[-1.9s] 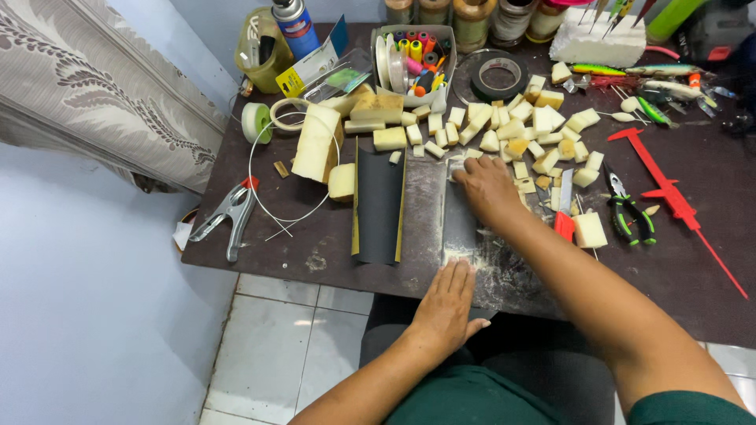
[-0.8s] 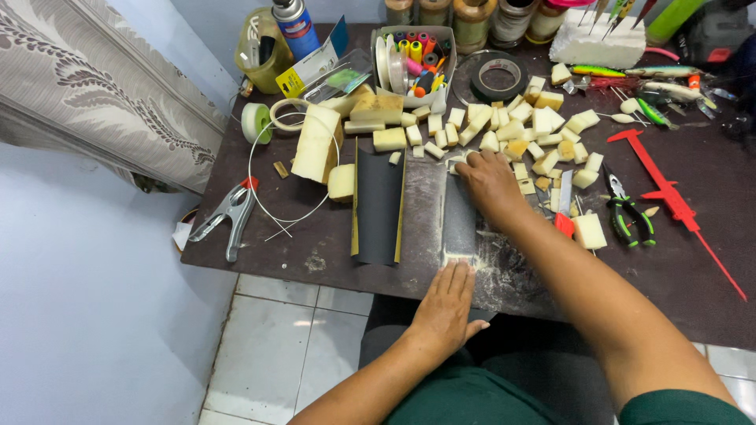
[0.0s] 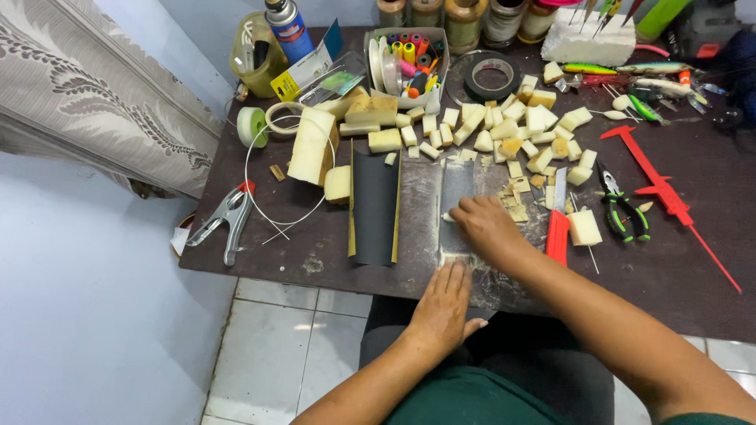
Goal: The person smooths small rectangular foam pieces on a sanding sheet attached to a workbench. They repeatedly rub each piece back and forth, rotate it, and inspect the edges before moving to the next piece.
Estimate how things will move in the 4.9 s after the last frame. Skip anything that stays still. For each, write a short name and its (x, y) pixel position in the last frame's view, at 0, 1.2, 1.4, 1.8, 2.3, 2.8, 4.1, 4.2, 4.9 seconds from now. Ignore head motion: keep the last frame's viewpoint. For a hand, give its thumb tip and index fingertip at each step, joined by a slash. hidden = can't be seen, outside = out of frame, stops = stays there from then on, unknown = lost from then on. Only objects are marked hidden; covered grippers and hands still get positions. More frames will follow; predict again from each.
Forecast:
tapered cream foam piece on a thin stick: (449, 217) (449, 202) (447, 163) (447, 165) (446, 202) (448, 192) (447, 200) (448, 168) (458, 249)
dusty grey sandpaper strip: (456, 201) (455, 225) (454, 221) (455, 220) (453, 222) (455, 222) (454, 223) (454, 221) (458, 205)
right hand: (452, 224)/(455, 223) (457, 209)/(454, 208) (461, 177)/(450, 169) (458, 175)/(450, 167) (453, 207)/(451, 202) (459, 200)/(449, 190) (455, 214)/(449, 201) (456, 191)/(450, 178) (458, 254)/(453, 245)

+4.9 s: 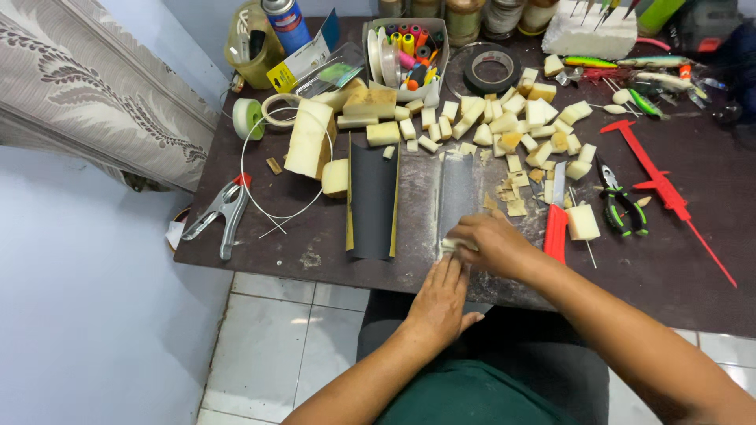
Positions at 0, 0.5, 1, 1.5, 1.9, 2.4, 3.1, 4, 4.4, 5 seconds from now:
tapered cream foam piece on a thin stick: (457, 244) (486, 255) (475, 248) (443, 194) (445, 178) (455, 231) (472, 173) (474, 201) (473, 206) (465, 210)
dusty grey sandpaper strip: (457, 201) (455, 206) (454, 203) (451, 214) (454, 211) (455, 197) (454, 209) (461, 176) stops
left hand: (480, 318)/(465, 262) (474, 319)/(464, 263) (476, 318)/(463, 264) (478, 315)/(466, 261) (477, 314)/(466, 262) (478, 315)/(466, 262) (478, 301)/(465, 257) (469, 191)/(482, 194) (473, 198)/(473, 190) (458, 204)/(455, 187)
right hand: (458, 249)/(452, 241) (493, 254)/(478, 252) (487, 248)/(470, 246) (450, 201)/(447, 195) (446, 187)/(451, 185) (459, 232)/(454, 226) (475, 185)/(471, 168) (474, 221)/(476, 204) (473, 227)/(483, 205) (472, 227)/(474, 207)

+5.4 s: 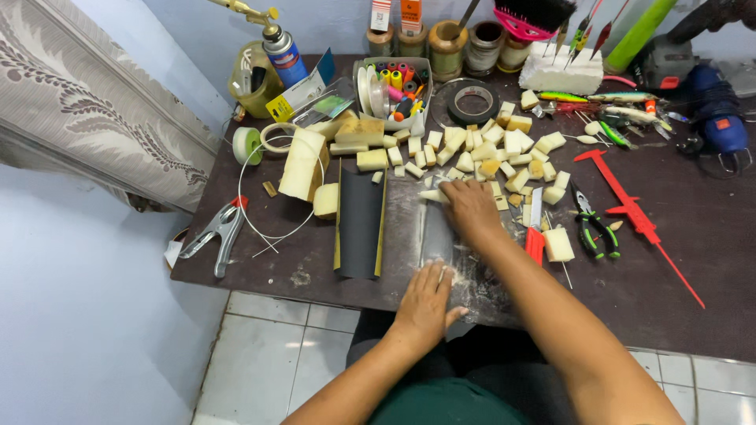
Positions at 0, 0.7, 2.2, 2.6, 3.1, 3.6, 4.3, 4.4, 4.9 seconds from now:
tapered cream foam piece on a thin stick: (433, 195) (434, 251) (435, 248) (437, 204) (437, 239) (440, 185) (438, 186) (438, 187) (432, 252)
dusty grey sandpaper strip: (438, 230) (441, 215) (442, 215) (437, 230) (441, 213) (439, 230) (440, 228) (440, 229) (441, 214)
right hand: (447, 208)/(443, 191) (445, 262)/(447, 252) (450, 255)/(446, 245) (451, 215)/(445, 208) (450, 247)/(452, 240) (453, 196)/(450, 188) (447, 192)/(450, 187) (449, 199)/(447, 188) (443, 255)/(446, 251)

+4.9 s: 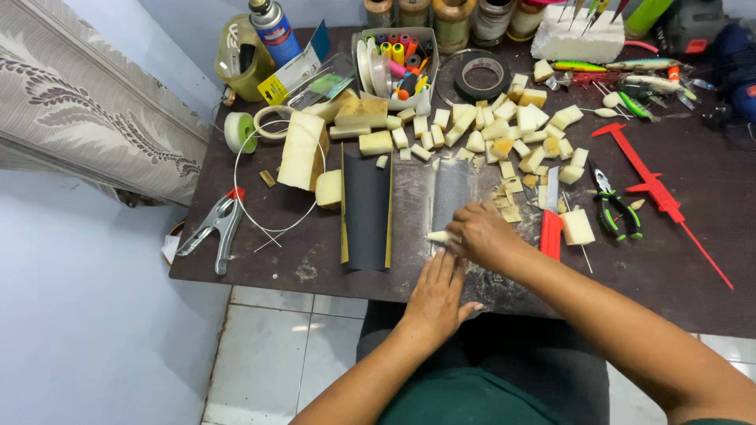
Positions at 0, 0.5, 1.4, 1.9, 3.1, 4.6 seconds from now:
tapered cream foam piece on a thin stick: (441, 237) (440, 184) (452, 199) (457, 174) (439, 221) (483, 231)
dusty grey sandpaper strip: (450, 198) (449, 218) (451, 220) (452, 213) (452, 194) (458, 192)
left hand: (479, 306)/(463, 258) (479, 307)/(462, 260) (471, 293)/(461, 263) (472, 294)/(461, 261) (471, 295)/(462, 261) (482, 222)/(490, 219)
right hand: (452, 241)/(455, 236) (456, 184)/(451, 179) (468, 203)/(462, 196) (470, 184)/(468, 176) (447, 232)/(456, 228) (492, 227)/(481, 223)

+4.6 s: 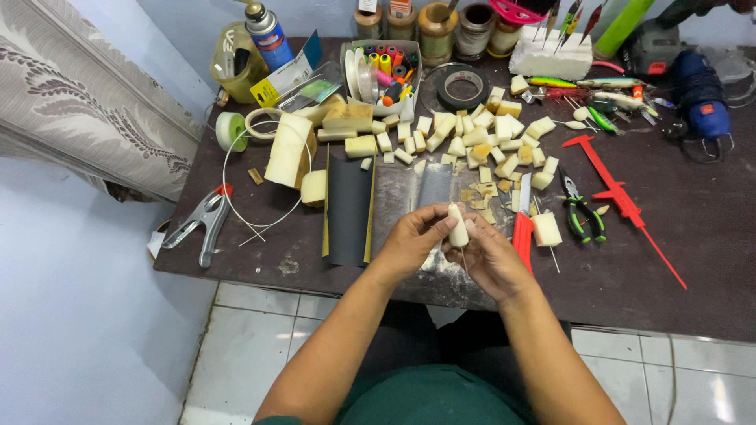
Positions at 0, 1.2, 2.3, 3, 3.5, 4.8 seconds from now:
tapered cream foam piece on a thin stick: (457, 227) (462, 211) (421, 224) (428, 231) (433, 181) (436, 174)
dusty grey sandpaper strip: (435, 189) (433, 208) (432, 193) (433, 196) (429, 214) (428, 213)
left hand: (456, 217)/(464, 215) (434, 249)/(440, 242) (462, 310)/(446, 262) (461, 310)/(445, 257) (459, 313)/(446, 260) (457, 315)/(446, 263)
right hand: (466, 224)/(456, 221) (464, 217)/(460, 217) (425, 235)/(431, 230) (433, 235)/(437, 236) (440, 187)/(442, 179) (445, 184)/(444, 178)

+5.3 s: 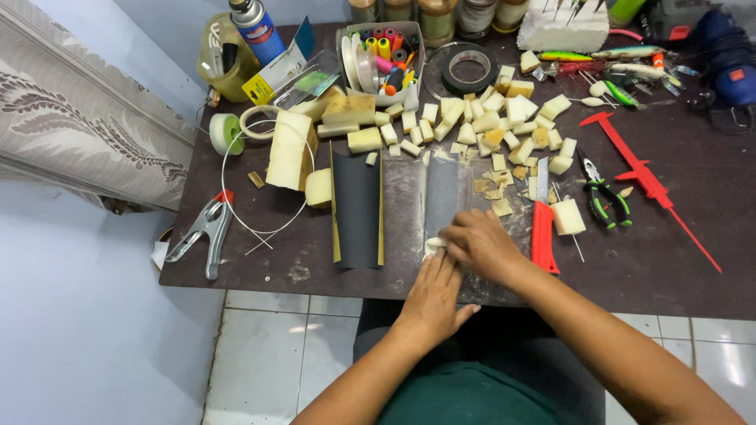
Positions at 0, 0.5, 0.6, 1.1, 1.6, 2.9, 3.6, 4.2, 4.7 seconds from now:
tapered cream foam piece on a thin stick: (437, 243) (451, 227) (456, 224) (465, 237) (462, 243) (434, 182) (433, 168) (432, 171) (427, 230)
left hand: (476, 311)/(463, 259) (467, 292)/(459, 258) (468, 290)/(461, 257) (440, 244)/(445, 233) (458, 226)/(461, 215) (455, 285)/(447, 249) (455, 285)/(447, 251) (456, 292)/(446, 258) (458, 297)/(449, 264)
right hand: (449, 247)/(447, 241) (454, 240)/(450, 222) (454, 238)/(454, 218) (470, 235)/(457, 235) (473, 238)/(457, 237) (445, 195)/(445, 187) (445, 174)/(443, 170) (442, 181)/(439, 177) (440, 239)/(441, 235)

